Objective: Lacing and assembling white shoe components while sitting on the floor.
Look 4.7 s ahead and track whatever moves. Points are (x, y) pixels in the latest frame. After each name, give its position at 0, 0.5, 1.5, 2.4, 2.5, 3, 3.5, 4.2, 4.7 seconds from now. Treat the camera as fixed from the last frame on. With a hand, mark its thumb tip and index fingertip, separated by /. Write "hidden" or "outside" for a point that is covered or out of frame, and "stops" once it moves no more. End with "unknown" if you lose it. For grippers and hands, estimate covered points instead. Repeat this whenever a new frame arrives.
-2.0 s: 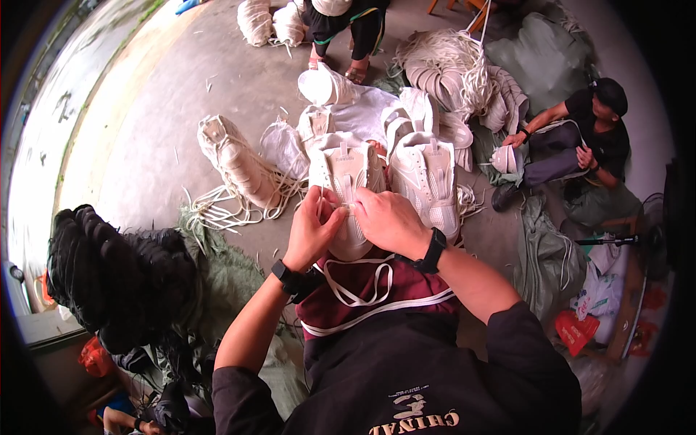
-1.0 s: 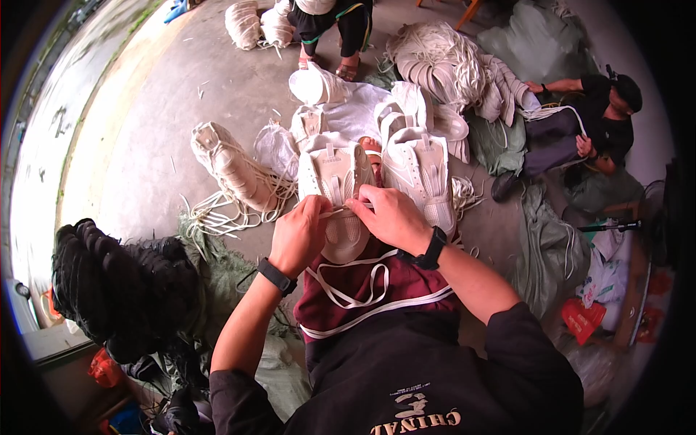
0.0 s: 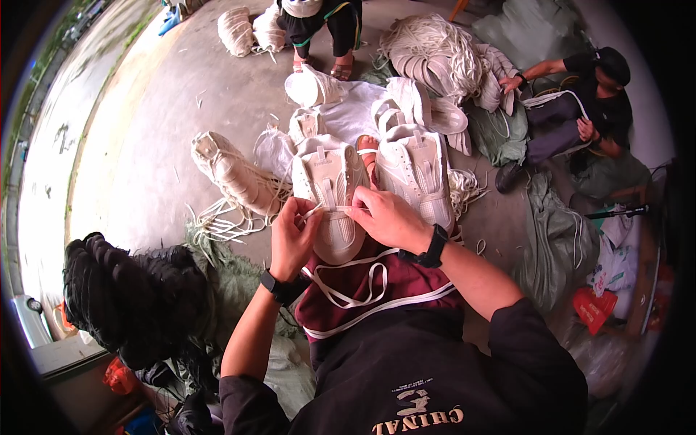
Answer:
white flat shoelace: (353, 301) (357, 300) (363, 298) (338, 283) (334, 284) (318, 282) (336, 267) (354, 263) (361, 237)
left hand: (322, 210)/(316, 207) (323, 208)/(319, 208) (323, 206)/(321, 209) (110, 271)/(113, 272) (92, 276)/(98, 281) (42, 309)/(49, 318) (40, 314)/(48, 320) (44, 308)/(50, 312) (46, 321)/(54, 327)
right hand: (354, 205)/(365, 203) (380, 204)/(365, 211) (375, 204)/(373, 205) (403, 214)/(398, 216) (409, 215)/(403, 217) (421, 214)/(413, 213) (412, 216)/(409, 228) (408, 211)/(407, 217) (399, 207)/(403, 202)

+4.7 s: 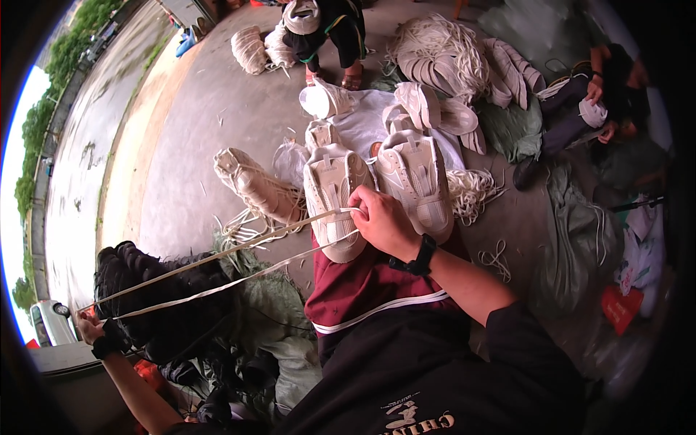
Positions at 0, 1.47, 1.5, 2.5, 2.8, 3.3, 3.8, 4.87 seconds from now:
white flat shoelace: (344, 237) (332, 220) (328, 221) (314, 230) (308, 233) (304, 234) (304, 231) (294, 233)
left hand: (77, 306)/(84, 310) (76, 320)/(80, 324) (75, 324)/(79, 329) (75, 331)/(76, 325) (86, 331)/(80, 325) (85, 330)/(87, 327) (90, 326)/(92, 323) (94, 326)/(95, 321)
right hand: (360, 208)/(362, 203) (342, 221)/(353, 227) (337, 221)/(349, 227) (325, 236)/(326, 231) (321, 241)/(317, 235) (312, 246)/(308, 239) (312, 238)/(307, 228) (295, 234)/(293, 229)

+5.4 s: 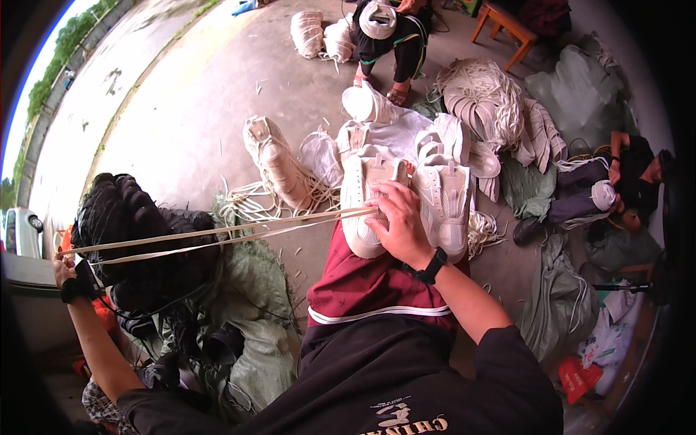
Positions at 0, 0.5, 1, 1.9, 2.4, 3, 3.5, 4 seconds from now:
white flat shoelace: (355, 210) (357, 211) (374, 210) (359, 207) (339, 252) (331, 262) (349, 216) (368, 216)
left hand: (63, 245)/(67, 239) (50, 246)/(53, 238) (58, 243)/(57, 231) (54, 247)/(59, 237) (36, 262)/(40, 259) (36, 269)/(37, 271) (54, 261)/(53, 248) (56, 247)/(57, 235)
right hand: (374, 219)/(374, 204) (383, 223)/(386, 209) (403, 202)/(400, 193) (384, 203)/(383, 200) (376, 234)/(373, 229) (373, 233)/(374, 228) (367, 214)/(369, 207) (383, 228)/(392, 219)

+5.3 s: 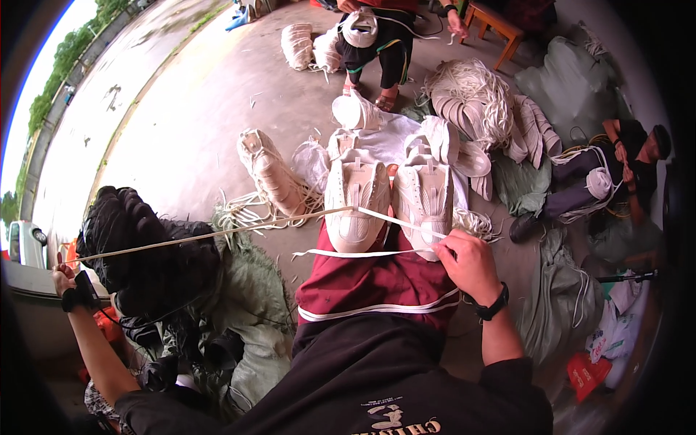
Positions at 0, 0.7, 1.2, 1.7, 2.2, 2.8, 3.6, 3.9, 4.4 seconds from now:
white flat shoelace: (355, 209) (374, 200) (389, 198) (397, 202) (419, 208) (456, 223) (504, 256) (510, 260) (512, 264)
left hand: (61, 256)/(61, 261) (76, 228)/(78, 231) (86, 225)/(83, 221) (84, 248)/(71, 238) (84, 221)/(74, 206) (104, 179)/(91, 163) (205, 79)/(187, 56) (221, 66)/(201, 42) (225, 68)/(204, 42)
right hand: (438, 250)/(446, 250) (490, 215)/(499, 203) (528, 211)/(536, 196) (551, 218)/(547, 206) (563, 230)/(559, 221) (598, 254)/(595, 246) (620, 292)/(619, 286) (621, 297)/(620, 291) (624, 299)/(623, 293)

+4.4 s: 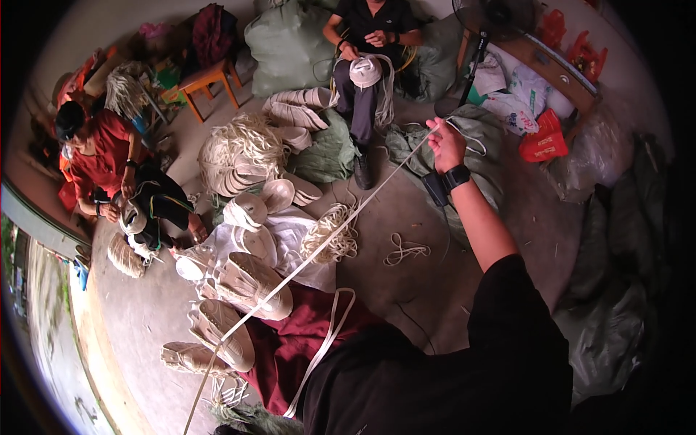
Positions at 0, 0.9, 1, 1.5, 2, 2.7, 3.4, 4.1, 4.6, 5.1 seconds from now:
white flat shoelace: (226, 337) (179, 375) (178, 378) (170, 391) (149, 416) outside outside outside stops
right hand: (445, 118)/(439, 117) (423, 93)/(417, 89) (418, 99)/(411, 94) (409, 91)/(402, 86) (282, 154)/(274, 136) outside/(161, 425) (164, 431)/(163, 425) (170, 430)/(166, 425) outside/(173, 433) outside/(174, 434)

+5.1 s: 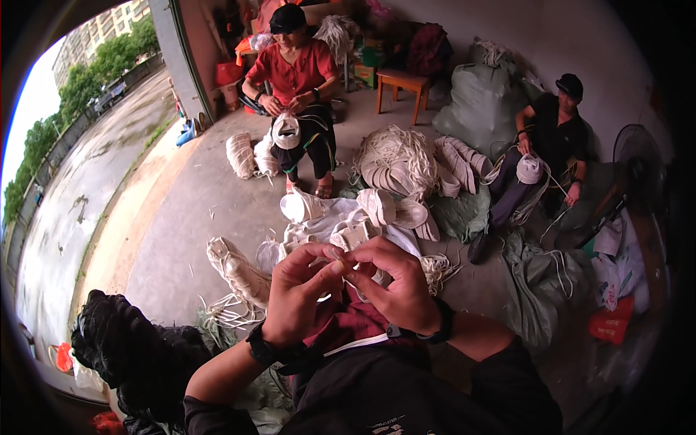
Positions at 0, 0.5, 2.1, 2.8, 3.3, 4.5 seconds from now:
white flat shoelace: (344, 268) (346, 268) (345, 252) (351, 251) stops
left hand: (341, 263)/(342, 253) (341, 266)/(347, 258) (336, 241)/(340, 233) (344, 243)/(348, 236) (343, 241)/(348, 233) (345, 242)/(347, 239)
right hand: (355, 273)/(353, 260) (357, 274)/(359, 269) (364, 260)/(367, 250) (363, 268)/(366, 258) (368, 260)/(368, 255) (362, 255)/(362, 250)

